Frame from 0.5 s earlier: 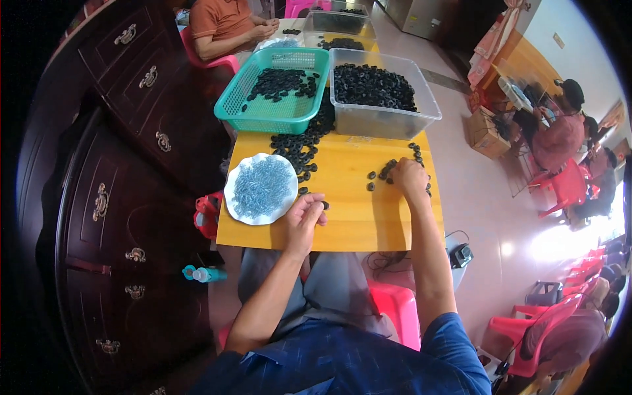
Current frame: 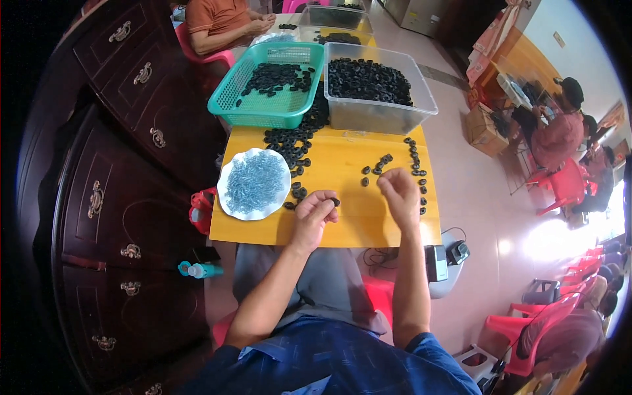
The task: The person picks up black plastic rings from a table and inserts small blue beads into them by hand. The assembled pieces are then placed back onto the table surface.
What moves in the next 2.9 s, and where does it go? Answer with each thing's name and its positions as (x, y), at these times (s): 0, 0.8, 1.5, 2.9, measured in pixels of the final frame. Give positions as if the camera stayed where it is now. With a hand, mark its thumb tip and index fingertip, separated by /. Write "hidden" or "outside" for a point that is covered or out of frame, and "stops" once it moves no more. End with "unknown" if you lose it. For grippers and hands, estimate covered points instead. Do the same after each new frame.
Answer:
left hand: (329, 201)/(333, 195) (338, 211)/(341, 200) (340, 212)/(341, 204) (342, 213)/(342, 205)
right hand: (381, 180)/(384, 180) (348, 207)/(348, 207) (355, 206)/(352, 203) (412, 158)/(412, 158)

